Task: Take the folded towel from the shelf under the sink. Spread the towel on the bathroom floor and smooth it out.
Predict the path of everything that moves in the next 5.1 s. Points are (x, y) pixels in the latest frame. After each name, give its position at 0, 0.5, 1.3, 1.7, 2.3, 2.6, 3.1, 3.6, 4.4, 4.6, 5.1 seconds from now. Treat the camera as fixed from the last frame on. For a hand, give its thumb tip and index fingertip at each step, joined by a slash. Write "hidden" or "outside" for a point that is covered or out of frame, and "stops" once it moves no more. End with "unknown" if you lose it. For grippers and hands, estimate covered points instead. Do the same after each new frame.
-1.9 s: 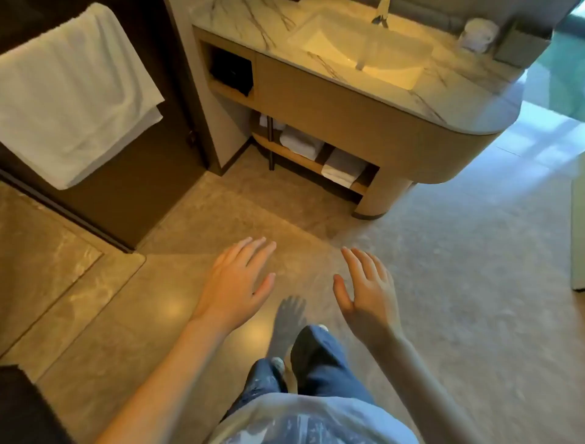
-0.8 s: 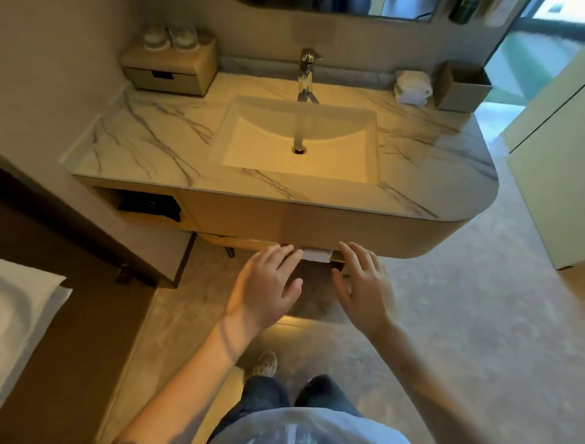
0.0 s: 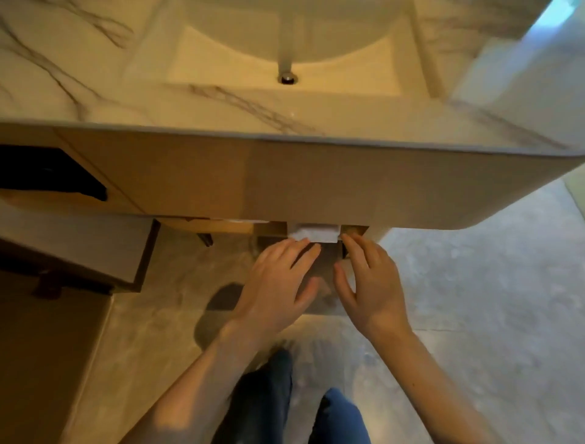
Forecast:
white towel: (315, 233) (315, 233) (308, 223) (308, 237) (309, 238) (309, 257) (352, 304) hidden hidden hidden hidden
left hand: (314, 275)/(316, 246) (300, 270)/(302, 253) (303, 242)/(301, 228) (302, 253)/(300, 239) (299, 241)/(293, 227) (294, 269)/(292, 251) (317, 326)/(313, 289) unknown
right hand: (336, 262)/(345, 238) (312, 268)/(317, 252) (325, 231)/(326, 223) (322, 248)/(324, 237) (324, 246)/(330, 232) (322, 272)/(323, 253) (370, 332)/(371, 292) unknown

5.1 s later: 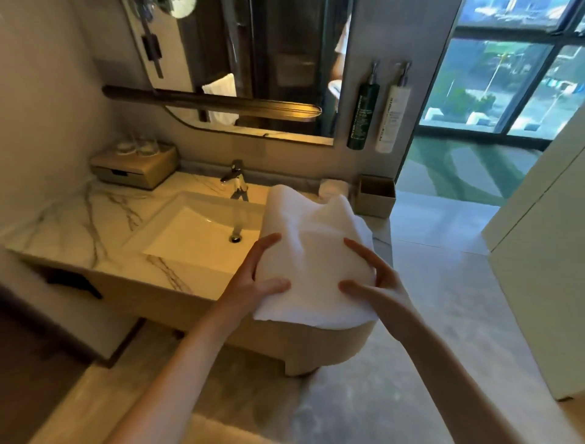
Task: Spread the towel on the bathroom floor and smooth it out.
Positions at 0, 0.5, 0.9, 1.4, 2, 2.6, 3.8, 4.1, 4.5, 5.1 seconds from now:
white towel: (316, 259) (237, 405) outside hidden hidden hidden hidden hidden hidden hidden
left hand: (291, 281)/(281, 235) outside/(178, 397) outside unknown
right hand: (338, 282)/(346, 240) (281, 430)/(277, 365) outside unknown

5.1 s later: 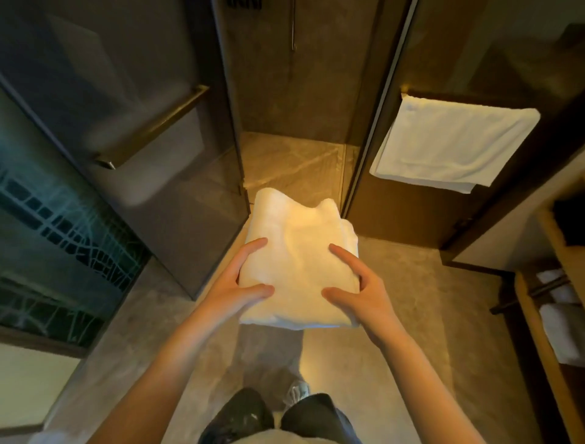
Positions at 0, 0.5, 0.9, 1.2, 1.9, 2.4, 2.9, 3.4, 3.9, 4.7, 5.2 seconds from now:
white towel: (299, 261) (298, 205) (290, 172) (296, 177) (305, 247) (306, 265) (305, 265) stops
left hand: (272, 291)/(271, 242) (277, 226)/(272, 189) (269, 195)/(269, 166) (280, 193)/(278, 172) (296, 256)/(295, 243) (299, 271)/(298, 259) (303, 263)/(304, 256) (302, 264)/(303, 256) (304, 273)/(305, 263) (310, 259)/(315, 254) (306, 259)/(310, 251)
right hand: (323, 291)/(331, 247) (319, 229)/(324, 193) (303, 191)/(310, 162) (307, 196)/(311, 173) (312, 259)/(314, 246) (312, 274)/(314, 263) (305, 264)/(308, 256) (305, 265)/(307, 256) (314, 270)/(320, 262) (311, 275)/(308, 265) (314, 265)/(312, 262)

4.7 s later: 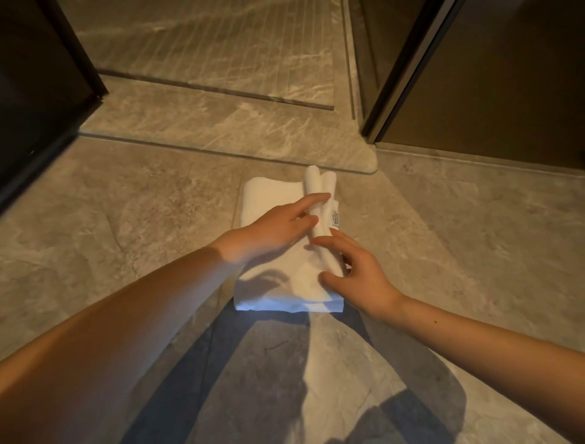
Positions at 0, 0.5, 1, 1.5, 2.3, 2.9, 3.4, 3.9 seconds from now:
white towel: (289, 245) (284, 247) (242, 243) (239, 247) (220, 259) (180, 254) (124, 252) (109, 246)
left hand: (315, 217)/(331, 198) (298, 216)/(311, 190) (187, 201)/(205, 156) (226, 231)/(235, 200) (213, 258)/(215, 228) (165, 274)/(158, 244) (101, 277)/(91, 245) (65, 295)/(59, 259)
right hand: (323, 276)/(312, 241) (334, 239)/(325, 227) (274, 250)/(276, 217) (259, 239)/(262, 207) (241, 236)/(226, 205) (190, 240)/(189, 205) (129, 238)/(123, 204) (85, 253)/(82, 223)

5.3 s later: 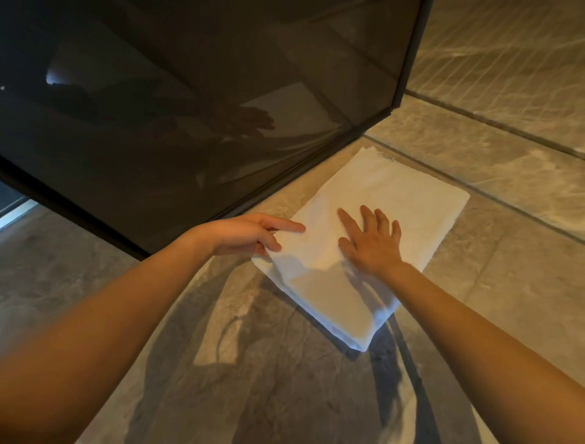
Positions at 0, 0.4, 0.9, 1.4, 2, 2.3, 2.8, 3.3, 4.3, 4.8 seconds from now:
white towel: (356, 240) (358, 246) (377, 242) (427, 273) (439, 290) (431, 290) (417, 328) (399, 317) (357, 279) (361, 277)
left hand: (279, 248)/(305, 233) (302, 259)/(338, 249) (344, 261)/(371, 254) (451, 327)/(488, 326) (493, 293)/(505, 274) (473, 305)/(497, 287) (485, 316)/(495, 286) (427, 280)/(436, 256) (323, 260)/(330, 235) (299, 216)/(304, 192)
right hand: (343, 234)/(344, 207) (349, 213)/(349, 199) (431, 238)/(438, 170) (561, 317)/(581, 243) (561, 293)/outside (520, 315)/(559, 300) (511, 295)/(528, 265) (457, 287)/(470, 258) (382, 232)/(385, 206) (347, 254)/(350, 226)

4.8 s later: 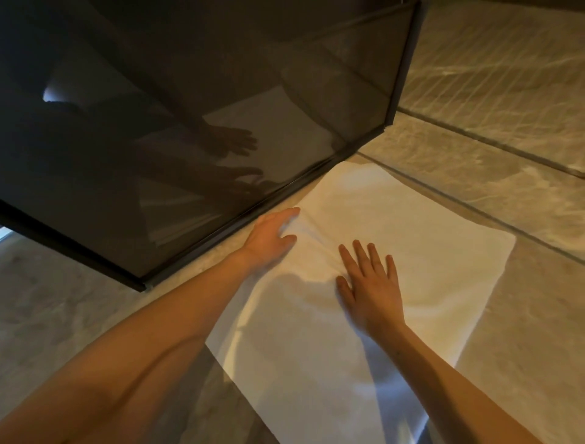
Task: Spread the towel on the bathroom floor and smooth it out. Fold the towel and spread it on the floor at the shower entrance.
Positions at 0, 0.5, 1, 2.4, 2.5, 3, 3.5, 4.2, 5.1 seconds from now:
white towel: (356, 298) (353, 300) (356, 307) (468, 379) (474, 382) (462, 373) (450, 364) outside outside
left hand: (292, 235)/(297, 211) (268, 264)/(284, 251) (260, 272)/(288, 248) outside outside (562, 380)/(581, 355) (487, 365)/(504, 336) unknown
right hand: (342, 275)/(344, 246) (340, 268)/(343, 238) (306, 225)/(317, 224) outside outside outside (536, 380)/(547, 348) unknown

